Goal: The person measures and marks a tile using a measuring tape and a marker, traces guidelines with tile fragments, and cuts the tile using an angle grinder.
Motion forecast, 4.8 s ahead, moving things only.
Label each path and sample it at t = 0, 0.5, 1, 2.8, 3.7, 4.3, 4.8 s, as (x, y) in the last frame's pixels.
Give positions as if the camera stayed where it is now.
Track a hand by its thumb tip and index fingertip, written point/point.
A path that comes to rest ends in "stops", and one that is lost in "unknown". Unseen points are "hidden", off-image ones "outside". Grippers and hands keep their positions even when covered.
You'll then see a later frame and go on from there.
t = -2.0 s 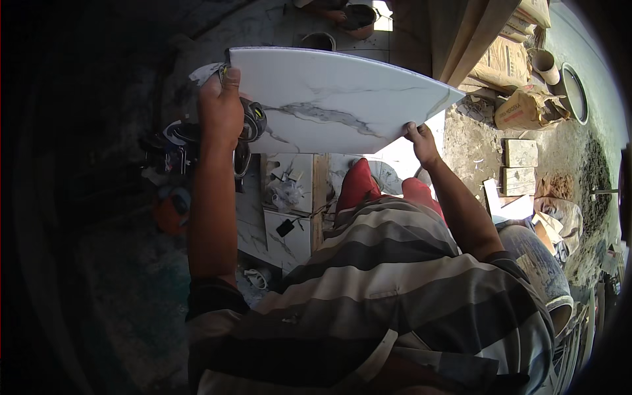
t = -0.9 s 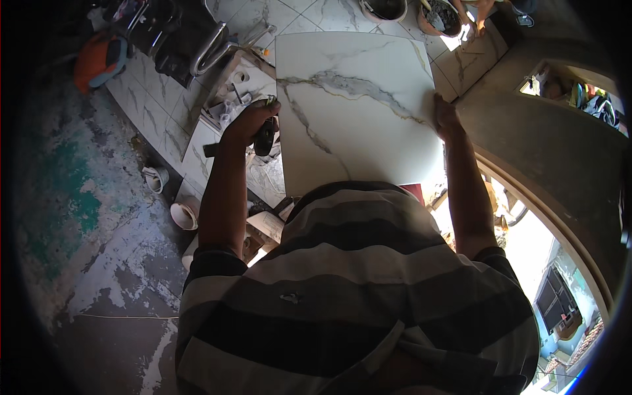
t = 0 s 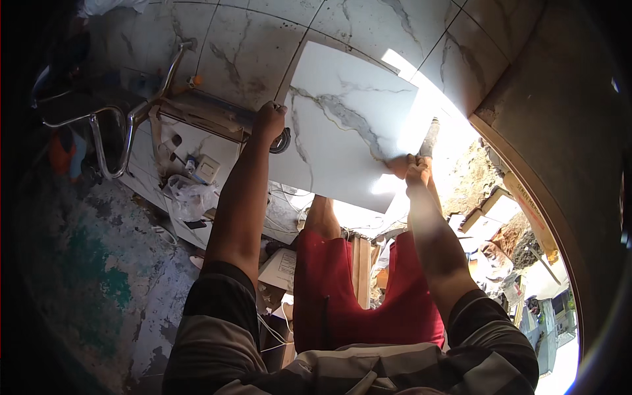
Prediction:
large white marble-pattern tile: (346, 126) (352, 97) (341, 95) hidden hidden hidden hidden
tape measure with yellow blade: (279, 139) (299, 107) (293, 110) hidden hidden hidden hidden
left hand: (285, 107)/(276, 109) (304, 82)/(295, 83) (293, 90)/(288, 87) unknown
right hand: (399, 158)/(404, 157) (398, 142)/(400, 145) (389, 137)/(393, 139) (534, 36)/(551, 53) unknown

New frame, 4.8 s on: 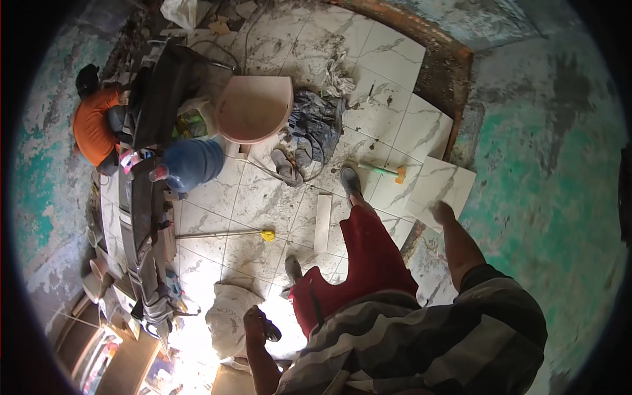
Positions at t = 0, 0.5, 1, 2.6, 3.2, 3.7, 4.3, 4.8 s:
tape measure with yellow blade: (270, 330) (333, 262) hidden outside outside outside outside outside
narrow tile offcut strip: (323, 223) (323, 223) (324, 219) outside outside outside outside outside
black marker with white end: (371, 91) (371, 91) (379, 79) hidden (196, 380) (187, 362) (156, 382) (163, 382)
left hand: (250, 312)/(257, 320) (323, 253)/(324, 250) (327, 223)/(316, 224) outside outside outside outside outside
right hand: (417, 213)/(421, 216) (373, 114)/(379, 113) (378, 83)/(382, 85) (261, 268)/(257, 261) (203, 378)/(202, 376) (195, 362)/(194, 360) (158, 381)/(159, 381) (165, 381)/(164, 380)

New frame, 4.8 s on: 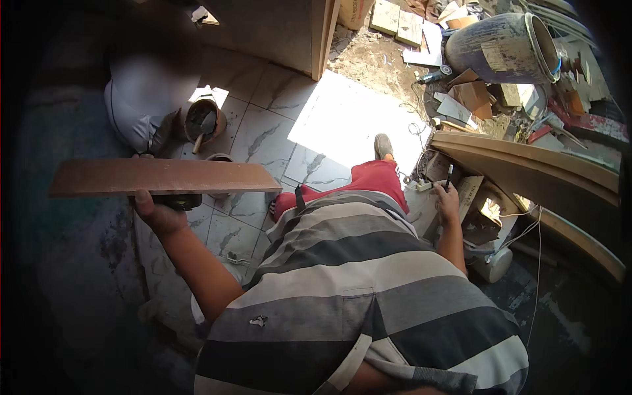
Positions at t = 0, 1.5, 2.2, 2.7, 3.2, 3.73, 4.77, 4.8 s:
tape measure with yellow blade: (181, 200) (418, 161) (427, 164) (432, 165) (406, 167) (373, 160) (384, 147) (385, 147)
narrow tile offcut strip: (166, 177) (328, 86) (350, 96) (335, 136) (373, 179) (365, 181) stops
black marker with white end: (448, 178) (332, 75) (342, 83) (332, 125) (379, 168) (343, 166) (296, 110) (296, 110)
left hand: (139, 189)/(142, 155) (398, 160)/(393, 164) (453, 124)/(455, 120) (417, 165)/(417, 161) (395, 163)/(398, 161) (360, 160)/(361, 156) (372, 143)/(376, 142) (372, 143)/(376, 142)
right hand: (434, 183)/(434, 184) (339, 79)/(345, 81) (356, 90)/(358, 90) (346, 128)/(344, 128) (384, 167)/(380, 167) (348, 165)/(350, 164) (307, 112)/(305, 112) (307, 112)/(305, 113)

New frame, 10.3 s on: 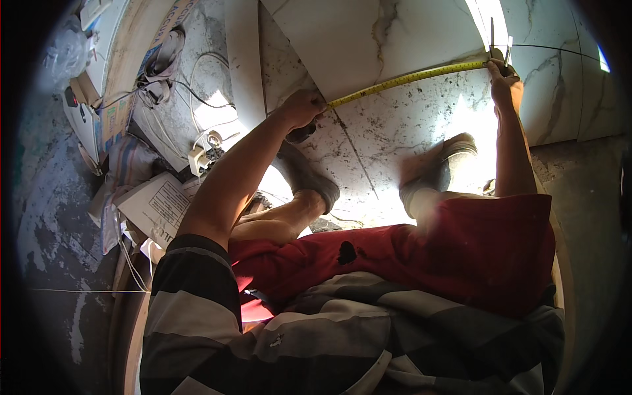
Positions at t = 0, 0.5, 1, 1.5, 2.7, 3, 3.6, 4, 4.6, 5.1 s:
tape measure with yellow blade: (301, 130) (297, 131) (299, 131) (295, 133) (203, 42) (225, 17) (224, 20) (223, 21) (228, 18) (220, 22)
black marker with white end: (508, 53) (503, 56) (501, 59) (498, 66) hidden hidden outside hidden hidden hidden
left hand: (325, 106)/(324, 110) (318, 106)/(317, 110) (318, 108)/(317, 112) (316, 109)/(314, 112) (237, 2)/(238, 13) outside/(247, 2) outside outside (239, 1)/outside (240, 1)/outside
right hand: (488, 64)/(489, 61) (484, 62)/(484, 62) (485, 63)/(484, 62) (483, 71)/(483, 71) outside outside outside outside outside outside

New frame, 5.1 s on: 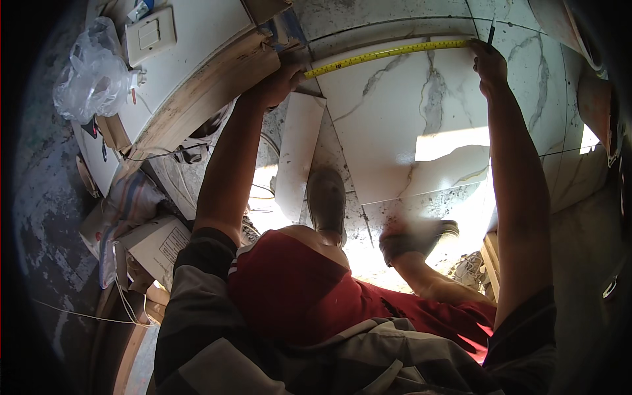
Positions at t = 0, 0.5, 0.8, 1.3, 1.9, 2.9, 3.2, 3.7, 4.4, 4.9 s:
tape measure with yellow blade: (276, 99) (268, 125) (270, 136) (272, 111) (281, 98) (282, 99) (279, 99) (286, 87) (288, 91) (284, 93)
black marker with white end: (491, 34) (491, 28) (490, 30) (498, 36) (490, 30) (487, 29) stops
left hand: (300, 82)/(297, 72) (282, 111)/(289, 82) (295, 118)/(302, 101) (299, 94)/(297, 94) (305, 69)/(306, 68) (305, 70)/(306, 71) (307, 70)/(308, 71) (303, 66)/(305, 64) (304, 68)/(305, 70) (303, 69)/(303, 70)

